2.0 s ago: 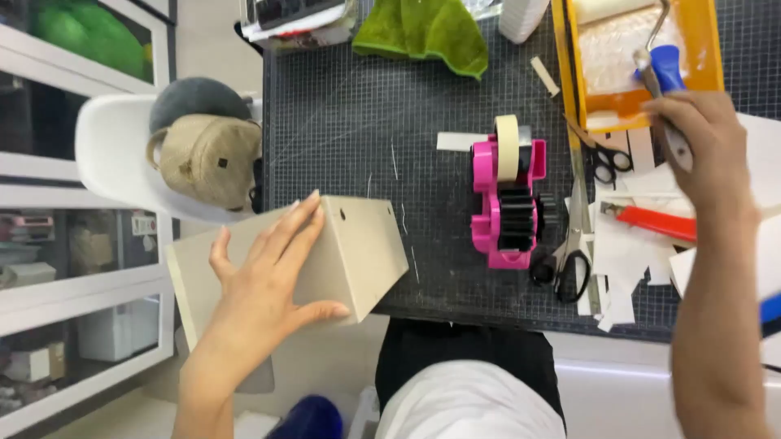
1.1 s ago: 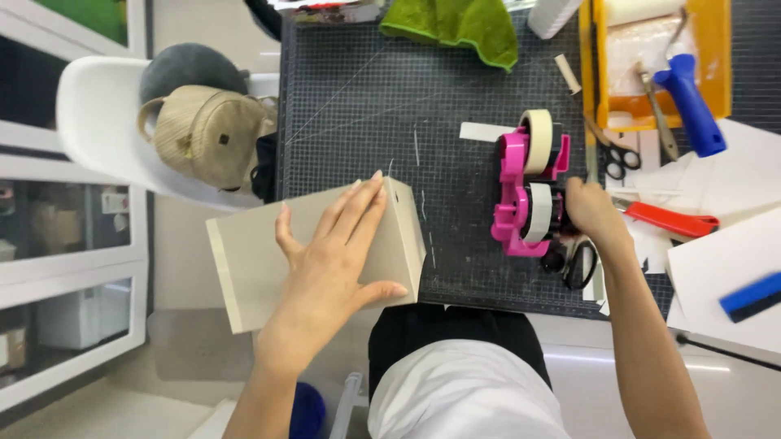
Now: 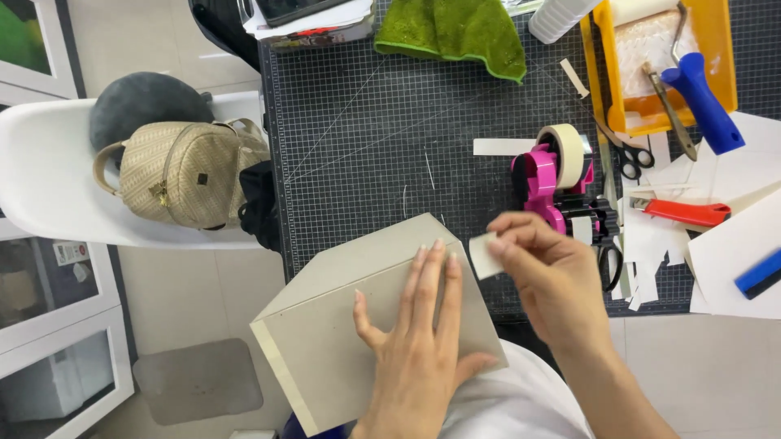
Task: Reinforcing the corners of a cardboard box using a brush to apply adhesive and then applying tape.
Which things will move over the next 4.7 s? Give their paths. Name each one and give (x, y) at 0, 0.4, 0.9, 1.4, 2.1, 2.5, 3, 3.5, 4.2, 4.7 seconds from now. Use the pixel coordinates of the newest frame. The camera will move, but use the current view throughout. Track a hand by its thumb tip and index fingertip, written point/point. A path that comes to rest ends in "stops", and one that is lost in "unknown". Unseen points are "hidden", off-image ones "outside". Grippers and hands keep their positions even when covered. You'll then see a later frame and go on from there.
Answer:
grey cardboard box: (378, 327) (382, 315) (376, 314) (375, 314) (374, 313) (373, 314) (374, 318) (377, 318) (390, 309) (402, 299)
piece of masking tape: (486, 255) (476, 261) (473, 261) (473, 261) (472, 261) (471, 257) (468, 257) (468, 255) (463, 258) (457, 252)
right hand: (497, 244)/(499, 249) (481, 247)/(488, 255) (475, 248)/(482, 254) (473, 248)/(480, 252) (471, 263)/(483, 253) (469, 268)/(475, 222) (476, 234)/(477, 256) (470, 236)/(487, 269) (472, 243)/(481, 273) (478, 238)/(446, 237)

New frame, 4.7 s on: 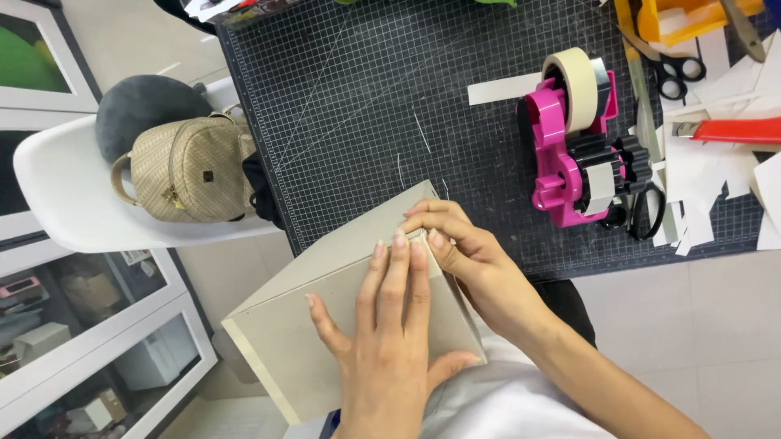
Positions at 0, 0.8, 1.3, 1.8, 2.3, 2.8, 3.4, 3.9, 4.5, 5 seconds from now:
grey cardboard box: (360, 310) (376, 306) (371, 312) (365, 324) (342, 332) (335, 322) stops
piece of masking tape: (600, 180) (600, 180) (600, 180) (600, 180) (597, 183) (462, 284) stops
left hand: (478, 364)/(416, 249) (484, 360)/(417, 250) (478, 356)/(417, 252) (482, 362)/(438, 281) (455, 347)/(426, 291) (444, 339)/(423, 294) (443, 335)/(424, 284) stops
right hand: (432, 236)/(401, 235) (432, 232)/(404, 235) (444, 247)/(408, 223) (617, 175)/(638, 171) (604, 178)/(611, 181) (456, 277)/(462, 282) stops

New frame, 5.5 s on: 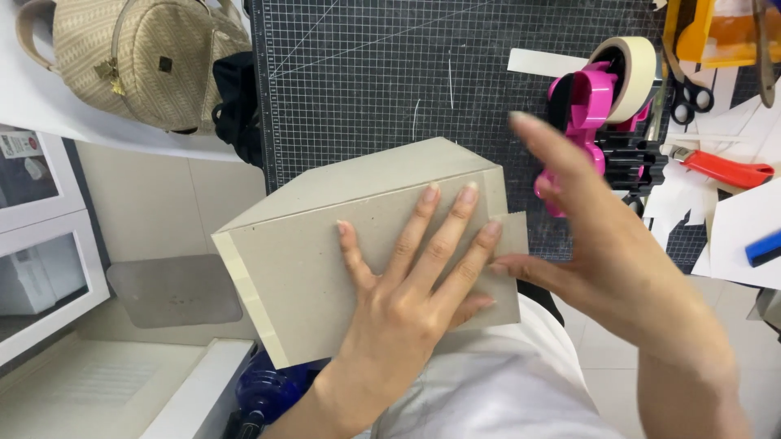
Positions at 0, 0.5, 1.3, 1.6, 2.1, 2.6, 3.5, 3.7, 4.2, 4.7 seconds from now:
grey cardboard box: (371, 254) (382, 264) (413, 248) (414, 246) (437, 238) (454, 234) (451, 265) (423, 273) (377, 271) (366, 260)
piece of masking tape: (615, 199) (615, 199) (615, 199) (615, 199) (615, 199) (615, 199) (619, 198) (616, 197) (524, 281) (517, 276)
left hand: (501, 288)/(499, 224) (503, 292)/(476, 235) (530, 325)/(510, 243) (507, 296)/(506, 247) (501, 273)/(507, 246) (549, 311)/(503, 247) (545, 332)/(505, 250) (543, 334)/(514, 275) (528, 334)/(499, 294) (514, 329)/(494, 331)
right hand: (498, 265)/(519, 127) (513, 185)/(482, 170) (523, 222)/(519, 254) (521, 224)/(512, 253) (518, 222)/(508, 230) (512, 196)/(502, 223) (626, 200)/(641, 197) (625, 195)/(631, 200) (527, 271)/(542, 279) (517, 263)/(531, 271)

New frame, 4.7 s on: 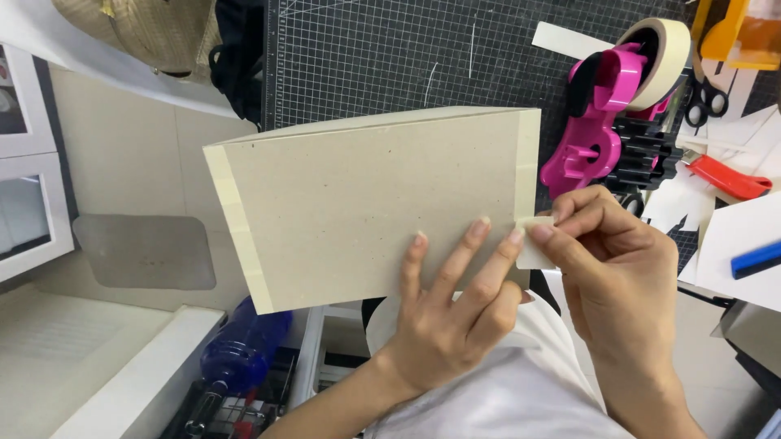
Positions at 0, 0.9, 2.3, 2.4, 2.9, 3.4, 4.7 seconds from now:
grey cardboard box: (376, 207) (376, 206) (376, 211) (378, 213) (390, 214) (424, 207) (472, 203)
piece of masking tape: (535, 243) (533, 242) (534, 243) (535, 245) (541, 244) (527, 233) (506, 234)
left hand: (531, 293)/(507, 295) (535, 289)/(507, 291) (506, 284)/(502, 298) (487, 283)/(490, 304) (524, 258)/(534, 265) (539, 280)/(537, 255) (545, 290)/(525, 261)
right hand: (537, 229)/(552, 237) (534, 230)/(549, 232) (515, 257)/(521, 111) (516, 255)/(522, 121) (612, 167)/(585, 148) (547, 223)/(538, 255) (539, 224)/(521, 214)

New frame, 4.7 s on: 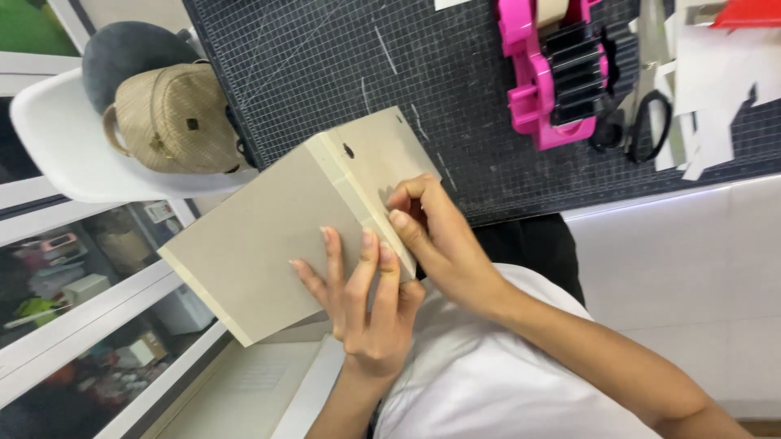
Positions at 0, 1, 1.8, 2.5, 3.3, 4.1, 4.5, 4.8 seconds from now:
grey cardboard box: (307, 227) (264, 254) (271, 253) (269, 255) (276, 249) (274, 248) (269, 253) (257, 261)
piece of masking tape: (325, 156) (328, 156) (319, 159) (310, 165) (321, 158) (315, 159) (312, 169) (298, 179)
piece of masking tape: (351, 198) (352, 197) (347, 200) (338, 204) (348, 198) (344, 200) (340, 208) (326, 217)
piece of masking tape: (383, 232) (374, 238) (370, 243) (361, 247) (369, 237) (365, 237) (359, 244) (345, 253)
piece of masking tape: hidden (571, 90) (414, 262) (415, 261) (398, 262) (405, 258) stops
left hand: (408, 278)/(395, 254) (397, 278)/(393, 279) (395, 284)/(374, 309) (381, 289)/(370, 315) (383, 280)/(386, 297) (380, 279)/(382, 295) (360, 287)/(377, 298) (340, 318)/(356, 337)
right hand: (396, 216)/(392, 208) (663, 5)/(672, 13) (409, 261)/(413, 259) (410, 260)/(415, 256) (395, 242)/(413, 248) (386, 243)/(396, 241) (389, 262)/(398, 223) (385, 283)/(387, 224)

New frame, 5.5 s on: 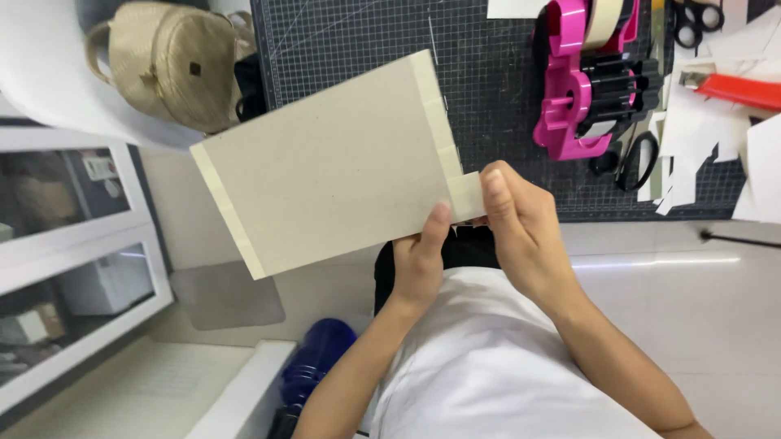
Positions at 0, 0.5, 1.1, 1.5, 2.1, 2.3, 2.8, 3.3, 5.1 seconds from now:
grey cardboard box: (330, 167) (373, 163) (381, 150) (376, 150) (374, 155) (364, 160) (323, 147) (375, 85) hidden
piece of masking tape: (426, 76) (423, 87) (404, 90) (392, 98) (398, 97) (409, 93) (409, 50) hidden hidden
piece of masking tape: (439, 124) (431, 134) (417, 138) (406, 146) (411, 144) (421, 140) (423, 94) hidden hidden
piece of masking tape: (450, 163) (442, 173) (430, 178) (421, 185) (425, 184) (434, 180) (437, 136) hidden hidden
piece of masking tape: (466, 198) (463, 206) (467, 203) (465, 206) (457, 211) (451, 214) (449, 174) hidden hidden
left hand: (446, 204)/(447, 189) (445, 192)/(453, 167) (447, 196)/(438, 165) (447, 203)/(427, 172) (438, 201)/(429, 171) (435, 191)/(447, 163) (436, 163)/(456, 198) (375, 251)/(386, 201) unknown
right hand: (499, 174)/(469, 209) (480, 181)/(464, 215) (479, 176)/(467, 199) (471, 169)/(464, 193) (474, 185)/(468, 190) (478, 187)/(470, 183) (451, 205)/(425, 43) outside outside

